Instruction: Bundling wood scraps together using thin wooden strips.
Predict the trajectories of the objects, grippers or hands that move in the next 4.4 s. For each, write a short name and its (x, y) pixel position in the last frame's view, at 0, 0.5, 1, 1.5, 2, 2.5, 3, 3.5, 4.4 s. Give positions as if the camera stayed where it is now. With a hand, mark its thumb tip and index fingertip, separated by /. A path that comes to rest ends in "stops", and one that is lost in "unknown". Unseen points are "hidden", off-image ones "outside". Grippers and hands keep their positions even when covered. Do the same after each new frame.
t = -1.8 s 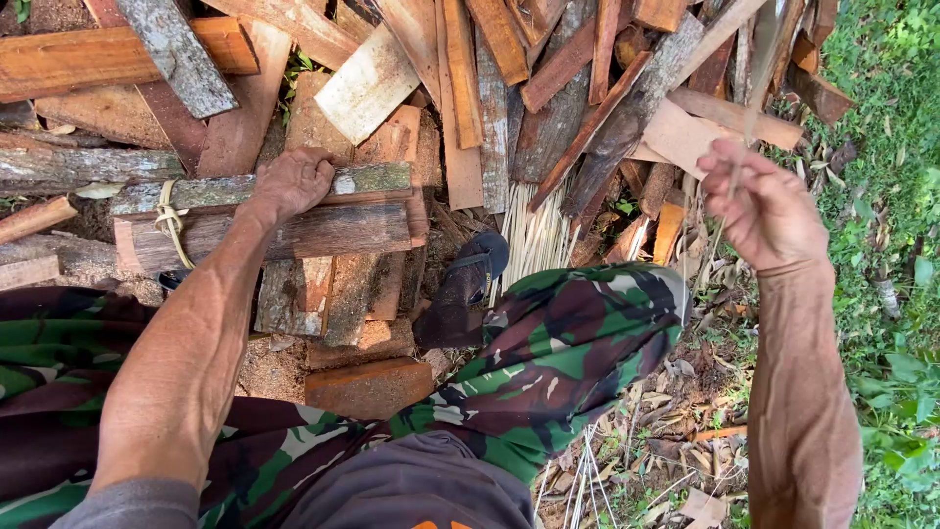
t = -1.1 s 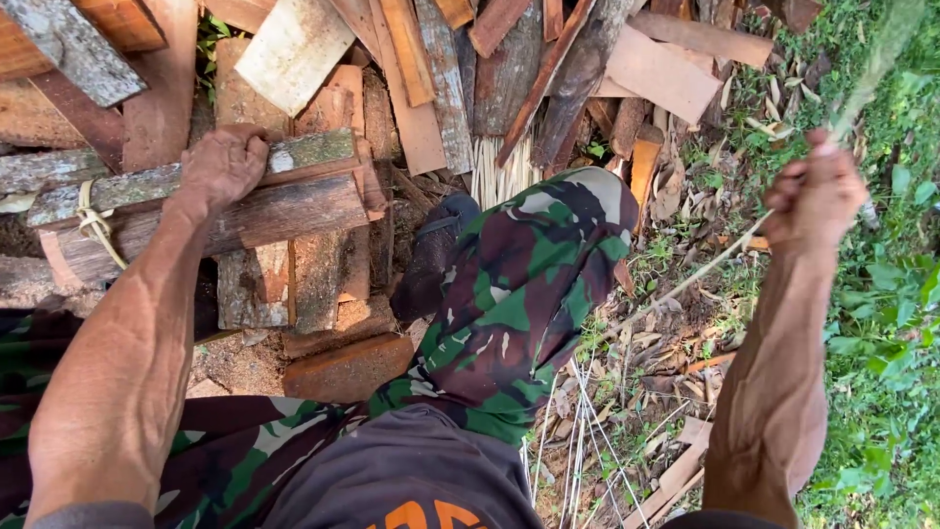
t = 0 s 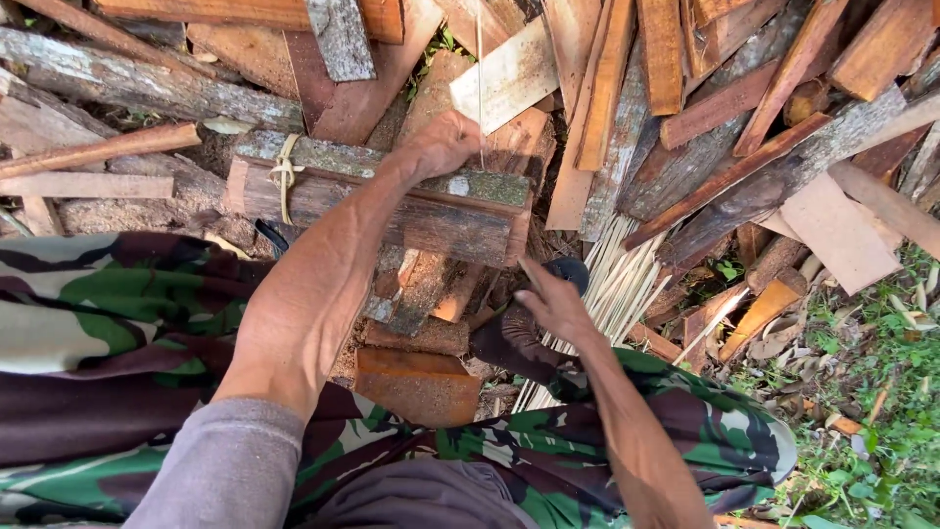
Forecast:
bundle of wood scraps: (382, 198) (375, 197) (372, 201) (368, 195) (365, 200) (367, 198) (371, 191) (372, 189) (341, 193)
thin pale tying strip: (482, 147) (472, 269) (504, 316) (458, 333) (465, 332) (471, 201) (472, 220) (465, 241) (467, 215)
left hand: (470, 144)/(485, 157) (465, 136)/(463, 148) (475, 141)/(461, 153) (482, 155)/(481, 154) (479, 153)/(468, 167) (466, 154)/(467, 175) (485, 181)/(480, 152) (490, 185)/(492, 177) (463, 187)/(472, 200)
right hand: (517, 297)/(520, 265) (513, 292)/(524, 303) (569, 396)/(550, 362) (484, 423)/(492, 394) (547, 471)/(503, 421) (497, 106)/(501, 117) (521, 243)/(513, 260) (435, 306)/(438, 281) (489, 164)/(481, 169)

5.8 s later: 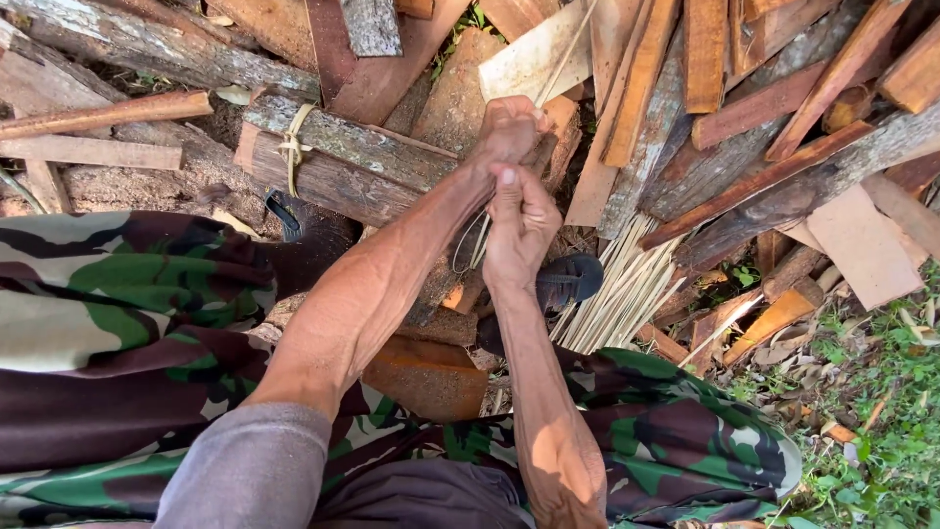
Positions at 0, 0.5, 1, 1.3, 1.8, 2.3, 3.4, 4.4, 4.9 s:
bundle of wood scraps: (382, 173) (390, 164) (391, 172) (383, 184) (376, 181) (381, 181) (365, 163) (379, 159) (378, 160)
thin pale tying strip: (482, 235) (514, 187) (524, 167) (490, 233) (482, 231) (484, 229) (481, 237) stops
left hand: (535, 111)/(545, 119) (545, 118)/(554, 122) (513, 200)/(506, 200) (497, 198)/(494, 198) (488, 200)/(496, 192) (488, 238)/(502, 197) (499, 214)/(513, 202) (494, 226)/(502, 214) (496, 224)/(503, 215)
right hand: (509, 171)/(489, 164) (470, 218)/(458, 217) (466, 218)/(462, 212) (520, 126)/(499, 126) (535, 202)/(517, 157) (535, 177)/(551, 199) (534, 244)/(540, 239) (533, 246)/(542, 257) (529, 190)/(520, 204)

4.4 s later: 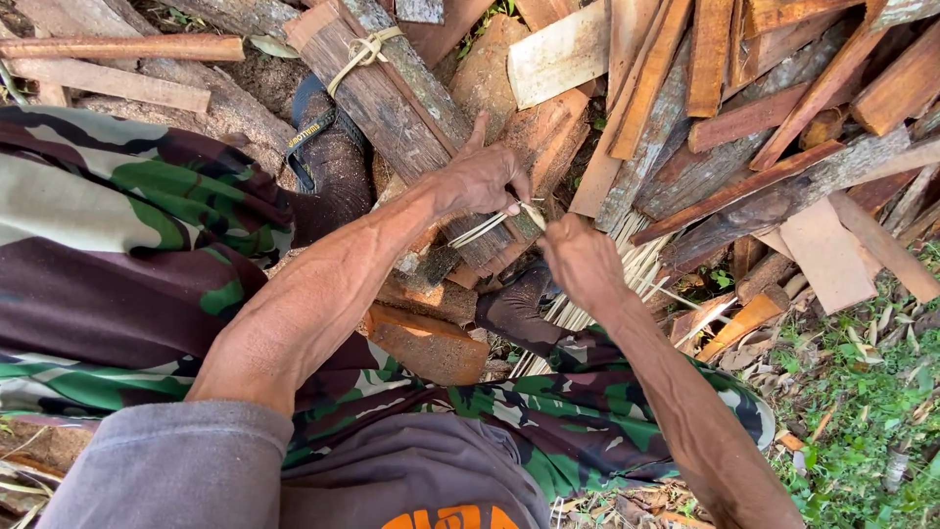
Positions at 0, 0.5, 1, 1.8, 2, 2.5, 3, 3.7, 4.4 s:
bundle of wood scraps: (414, 132) (412, 134) (410, 130) (414, 134) (412, 123) (438, 149) (424, 153) (420, 144) (415, 146)
thin pale tying strip: (496, 220) (497, 220) (493, 224) (493, 221) (497, 220) (513, 215) (527, 176) (568, 188) (561, 177)
left hand: (516, 209)/(525, 199) (517, 208)/(525, 201) (511, 209)/(523, 204) (529, 204)/(526, 194) (532, 201)/(528, 196) (422, 52)/(401, 26) (452, 80)/(406, 81) (547, 191)/(563, 189) (555, 194)/(554, 183)
right hand: (552, 231)/(558, 243) (555, 177)/(546, 189) (520, 243)/(536, 264) (562, 205)/(550, 216) (530, 240)/(521, 245) (536, 226)/(545, 228) (552, 175)/(558, 183) (651, 219)/(635, 216) (647, 226)/(640, 232)

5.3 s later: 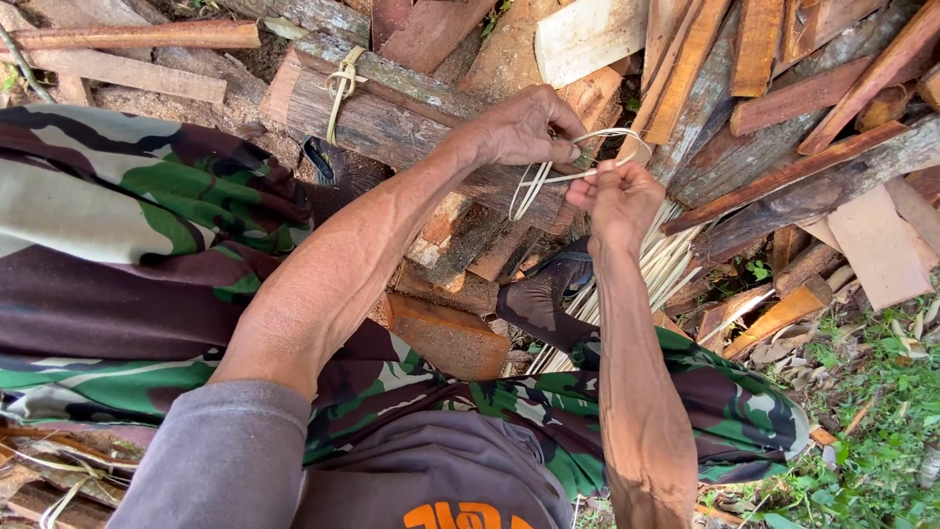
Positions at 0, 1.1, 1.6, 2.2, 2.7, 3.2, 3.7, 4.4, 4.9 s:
bundle of wood scraps: (423, 135) (408, 126) (404, 123) (417, 129) (425, 133) (416, 129) (432, 129) (421, 130) (419, 131)
thin pale tying strip: (551, 173) (580, 162) (553, 172) (530, 191) (531, 192) (543, 173) (542, 184) (537, 187) (533, 186)
left hand: (572, 160)/(579, 155) (567, 149)/(563, 156) (548, 158)/(566, 159) (539, 169)/(559, 182) (522, 177)/(559, 173) (529, 172)/(559, 156) (519, 180)/(524, 168) stops
right hand: (605, 166)/(599, 168) (493, 179)/(497, 162) (444, 188)/(440, 173) (397, 238)/(379, 225) (413, 258)/(418, 254) (506, 213)/(498, 222) (574, 216)/(573, 206) (566, 193)/(553, 191) (568, 192)/(564, 185)

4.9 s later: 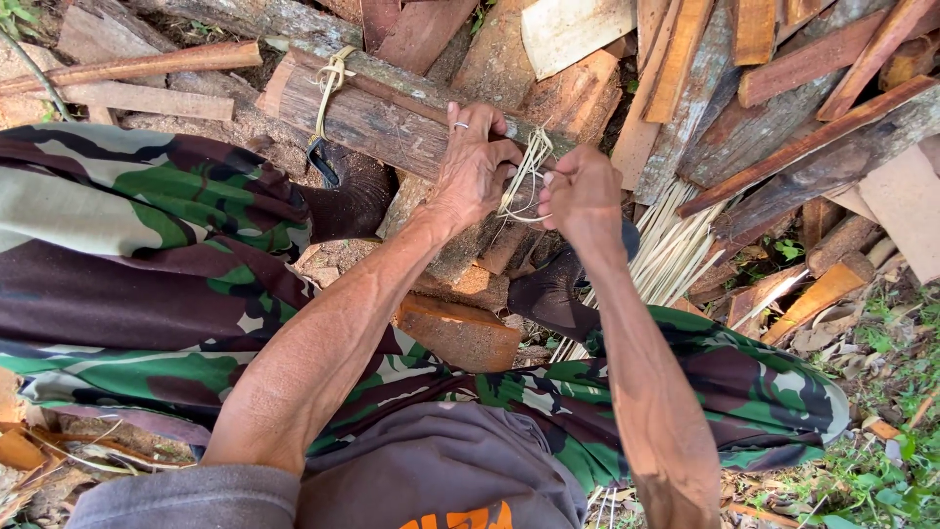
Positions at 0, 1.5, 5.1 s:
bundle of wood scraps: (411, 129) (429, 148) hidden
left hand: (512, 167)/(515, 163) (428, 120)/(428, 119) unknown
right hand: (559, 176)/(556, 169) (509, 221)/(551, 149) (545, 271)/(561, 237)

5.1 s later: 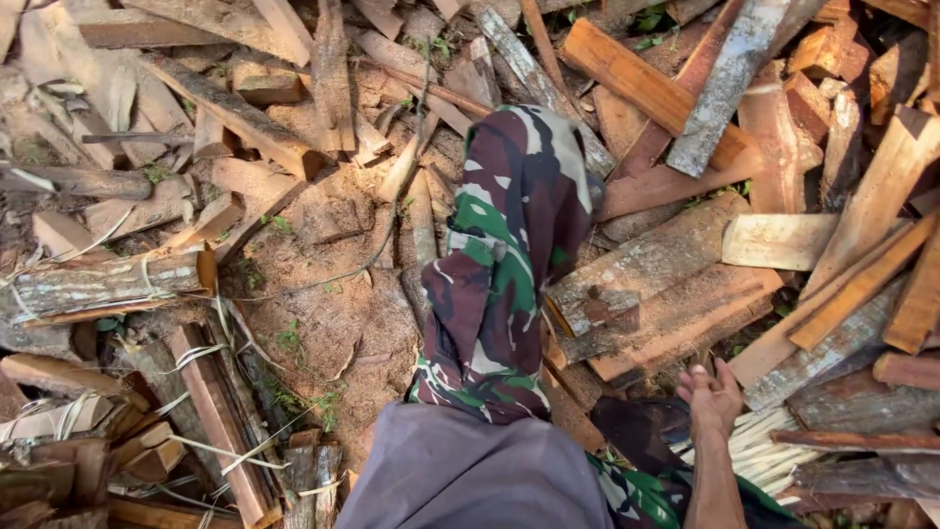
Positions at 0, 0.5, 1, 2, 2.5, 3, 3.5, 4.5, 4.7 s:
flat tan plank: (771, 350) (771, 350) (771, 350) (777, 324) (871, 340) (667, 270) (661, 264) (749, 270) (770, 263)
orange slat with white-spotted bark: (859, 287) (859, 287) (859, 287) (859, 287) (859, 287) (859, 287) (898, 310) (725, 278) (714, 280)
right hand: (697, 375)/(724, 360) (718, 376)/(741, 371) (694, 326)/(712, 326) (776, 347)/(827, 350) (904, 403)/(922, 391) (762, 369)/(765, 331) (851, 358)/(890, 367) (784, 390)/(793, 375) (776, 377)/(787, 368)

